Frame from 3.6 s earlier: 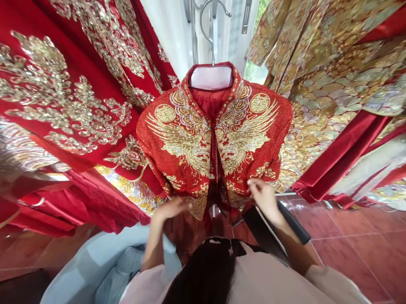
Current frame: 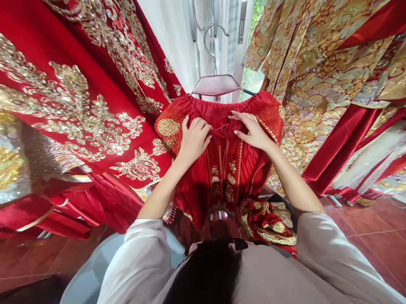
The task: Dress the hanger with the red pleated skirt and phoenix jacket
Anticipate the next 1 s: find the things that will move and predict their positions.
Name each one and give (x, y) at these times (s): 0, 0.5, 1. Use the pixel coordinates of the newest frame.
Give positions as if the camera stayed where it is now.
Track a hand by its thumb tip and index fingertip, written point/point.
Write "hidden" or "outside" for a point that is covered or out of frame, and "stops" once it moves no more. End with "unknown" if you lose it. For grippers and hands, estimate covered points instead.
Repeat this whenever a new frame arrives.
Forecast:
left hand: (210, 136)/(214, 129) (211, 152)/(214, 144) (219, 156)/(218, 154)
right hand: (232, 134)/(227, 114) (237, 185)/(218, 172) (224, 154)/(220, 151)

